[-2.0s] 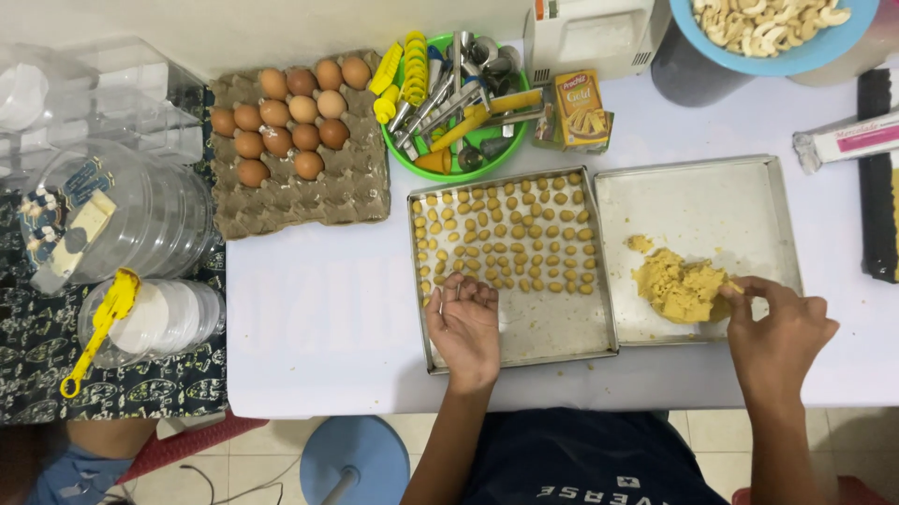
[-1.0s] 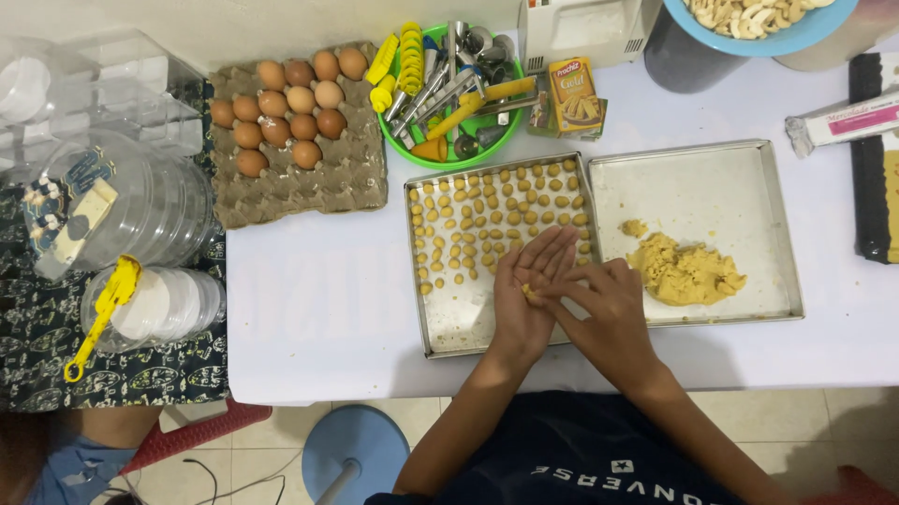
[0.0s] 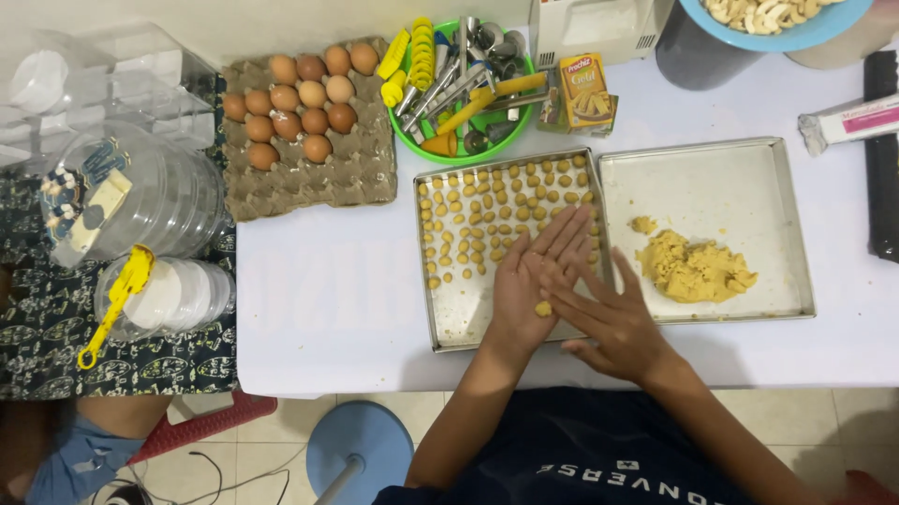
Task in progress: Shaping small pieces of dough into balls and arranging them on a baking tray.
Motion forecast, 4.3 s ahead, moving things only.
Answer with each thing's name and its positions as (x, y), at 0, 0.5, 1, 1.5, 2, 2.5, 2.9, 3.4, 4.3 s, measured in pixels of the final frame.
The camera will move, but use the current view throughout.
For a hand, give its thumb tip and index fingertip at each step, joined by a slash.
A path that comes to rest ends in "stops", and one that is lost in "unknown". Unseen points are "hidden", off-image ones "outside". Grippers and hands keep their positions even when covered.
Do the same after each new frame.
small yellow dough ball: (544, 309) (550, 285) (562, 276) (573, 268) (560, 282) (561, 261) (566, 264) (572, 268) (578, 267)
left hand: (529, 232)/(575, 208) (536, 236)/(579, 213) (556, 244)/(597, 220) (559, 238)/(606, 224) (564, 240)/(610, 226) (564, 243)/(609, 228) (572, 241)/(598, 242) (559, 241)/(606, 224) (563, 246)/(609, 226)
right hand: (554, 347)/(541, 294) (556, 336)/(545, 280) (553, 354)/(537, 295) (585, 329)/(571, 268) (578, 357)/(548, 287) (587, 338)/(555, 256) (580, 364)/(546, 294) (605, 340)/(566, 271) (618, 348)/(578, 268)

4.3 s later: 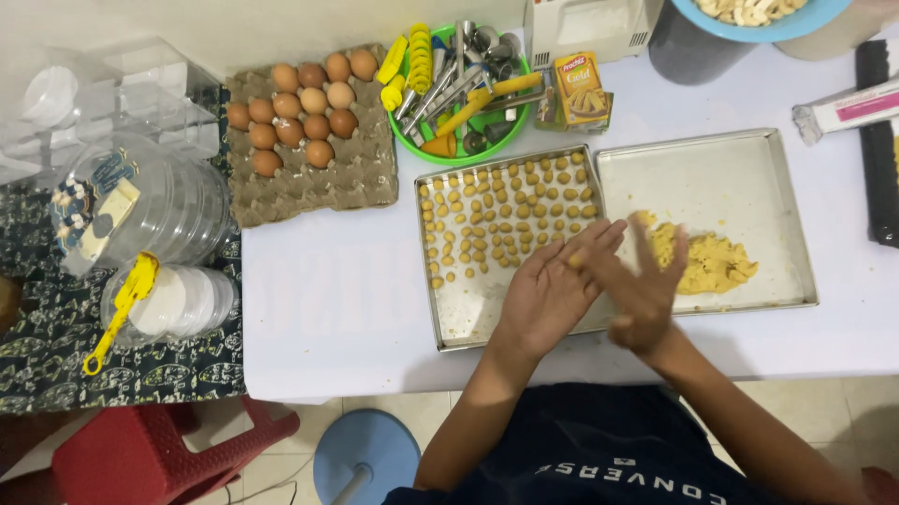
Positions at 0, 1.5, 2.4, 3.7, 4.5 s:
small yellow dough ball: (576, 260) (443, 298) stops
left hand: (561, 241)/(606, 219) (484, 330)/(527, 330) (428, 316)/(457, 293) (451, 291)/(467, 271) (486, 282)/(503, 264)
right hand: (619, 338)/(577, 261) (446, 302)/(447, 290) (599, 225)/(594, 207) (650, 227)/(656, 222) (650, 227)/(657, 225)

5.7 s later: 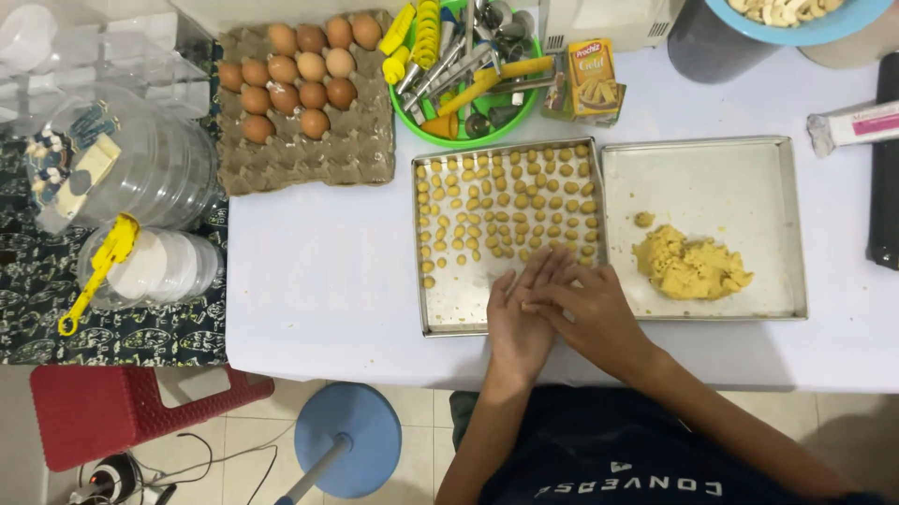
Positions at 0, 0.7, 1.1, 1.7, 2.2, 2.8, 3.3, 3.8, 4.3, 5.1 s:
small yellow dough ball: hidden (506, 286) (500, 292) (511, 293) (519, 296) (527, 278) (530, 276) (533, 274) hidden hidden
left hand: (515, 273)/(546, 248) (501, 258)/(526, 241) (496, 261)/(522, 246) (508, 260)/(539, 250) (520, 265)/(550, 256) (525, 250)/(558, 231) (522, 247)/(554, 227) (528, 234)/(565, 210) (524, 234)/(574, 216) (536, 235)/(574, 221)
right hand: (531, 306)/(529, 296) (554, 285)/(551, 273) (649, 231)/(656, 206) (637, 224)/(647, 217) (646, 220)/(643, 213) (547, 283)/(536, 277) (540, 286)/(533, 287) (528, 297)/(527, 270) (543, 336)/(526, 291) (579, 350)/(533, 265)

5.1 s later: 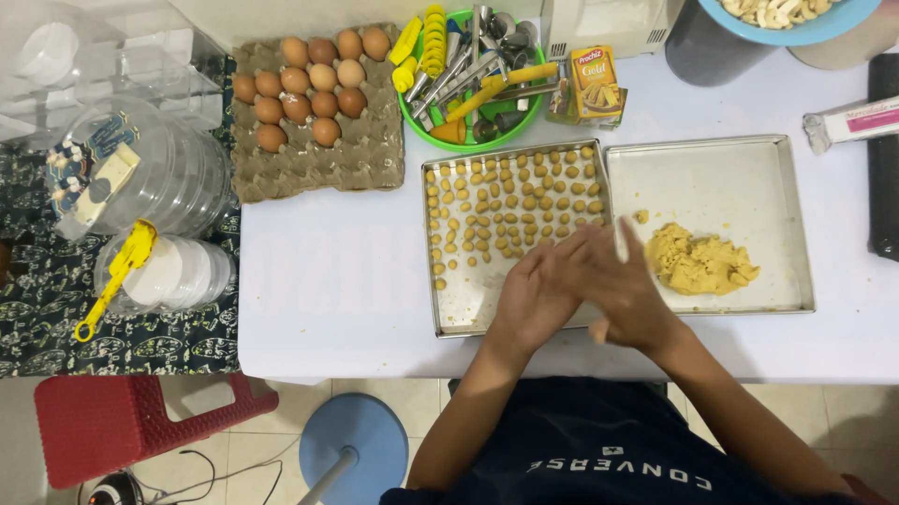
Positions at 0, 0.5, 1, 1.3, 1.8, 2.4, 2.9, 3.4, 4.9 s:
small yellow dough ball: hidden (567, 263) (559, 267) (554, 270) (546, 273) (549, 273) (548, 272) hidden (566, 262)
left hand: (552, 234)/(589, 219) (555, 238)/(600, 221) (560, 242)/(600, 218) (544, 235)/(588, 216) (545, 234)/(592, 217) (550, 238)/(598, 221) (548, 239)/(594, 219) (556, 238)/(601, 219) (559, 246)/(605, 233)
right hand: (602, 342)/(551, 262) (606, 336)/(561, 261) (597, 360)/(546, 281) (597, 357)/(552, 284) (555, 279)/(560, 273) (558, 276)/(558, 272) (566, 283)/(556, 273) (556, 335)/(536, 273) (612, 325)/(561, 264)

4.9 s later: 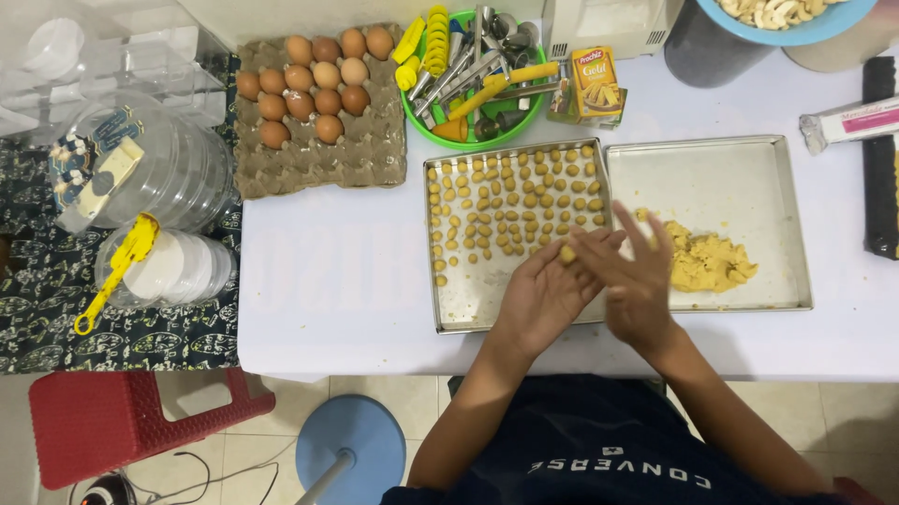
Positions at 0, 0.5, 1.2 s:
left hand: (560, 238)/(606, 226) (554, 233)/(598, 217) (547, 238)/(587, 222)
right hand: (614, 314)/(563, 256) (594, 337)/(552, 287) (589, 316)/(550, 256)

